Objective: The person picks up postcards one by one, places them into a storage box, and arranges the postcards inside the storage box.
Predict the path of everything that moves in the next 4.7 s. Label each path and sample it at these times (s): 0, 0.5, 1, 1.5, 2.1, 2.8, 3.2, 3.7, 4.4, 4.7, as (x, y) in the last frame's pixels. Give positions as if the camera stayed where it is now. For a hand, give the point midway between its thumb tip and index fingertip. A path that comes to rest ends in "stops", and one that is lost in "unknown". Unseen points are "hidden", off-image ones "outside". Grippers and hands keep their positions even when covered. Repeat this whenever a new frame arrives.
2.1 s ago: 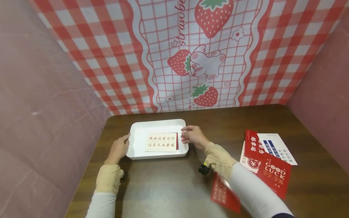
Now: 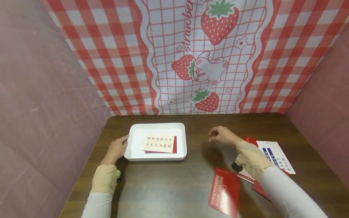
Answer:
red postcard with large white characters: (251, 140) (251, 140) (251, 140) (251, 140) (249, 153) (248, 152) (251, 153) stops
right hand: (212, 138) (223, 136) (235, 137) (245, 140) (248, 143) (248, 144) (251, 144) (249, 145) (251, 140) (252, 137)

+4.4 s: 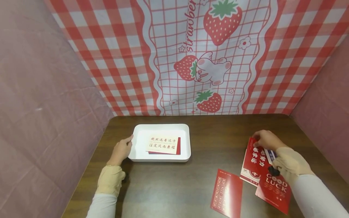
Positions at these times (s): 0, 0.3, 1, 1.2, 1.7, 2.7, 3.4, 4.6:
red postcard with large white characters: (256, 156) (256, 155) (254, 152) (252, 152) (246, 148) (237, 139) (233, 137) (213, 133)
right hand: (255, 141) (255, 138) (256, 133) (255, 131) (254, 129) (252, 127) (248, 126) (231, 126)

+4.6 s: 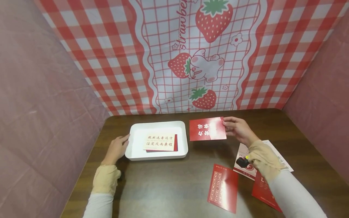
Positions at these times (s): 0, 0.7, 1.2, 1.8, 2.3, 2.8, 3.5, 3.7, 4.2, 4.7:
red postcard with large white characters: (208, 129) (196, 129) (186, 129) (173, 134) (169, 139) (167, 140) (162, 141) stops
right hand: (225, 121) (214, 121) (203, 122) (191, 127) (184, 132) (184, 133) (183, 133) (184, 132) (190, 133) (200, 137)

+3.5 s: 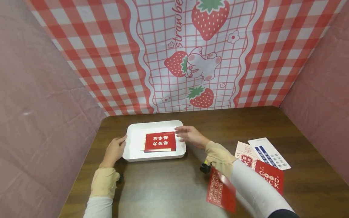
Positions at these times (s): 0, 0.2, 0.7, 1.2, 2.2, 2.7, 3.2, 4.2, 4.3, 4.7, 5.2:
right hand: (180, 132) (182, 132) (188, 133) (198, 136) (207, 155) (213, 164) (219, 171) (222, 176) (222, 176) (221, 174) (221, 170)

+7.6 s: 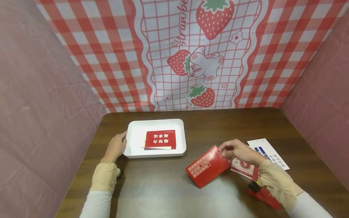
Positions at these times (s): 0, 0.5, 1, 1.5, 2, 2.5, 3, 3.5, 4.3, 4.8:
red postcard with gold character grid: (208, 167) (204, 158) (199, 145) (194, 137) (187, 130) (179, 130) (175, 129) (167, 133) (164, 136) (160, 138)
right hand: (222, 154) (219, 147) (216, 138) (213, 133) (206, 127) (198, 127) (194, 126) (185, 129) (181, 132) (180, 131)

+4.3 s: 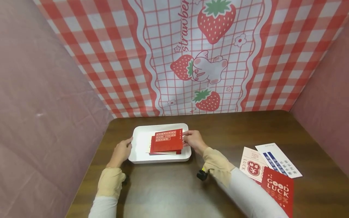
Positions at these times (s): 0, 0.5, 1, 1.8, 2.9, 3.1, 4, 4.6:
right hand: (185, 136) (184, 135) (191, 130) (203, 133) (221, 141) (224, 143) (239, 153) (243, 156)

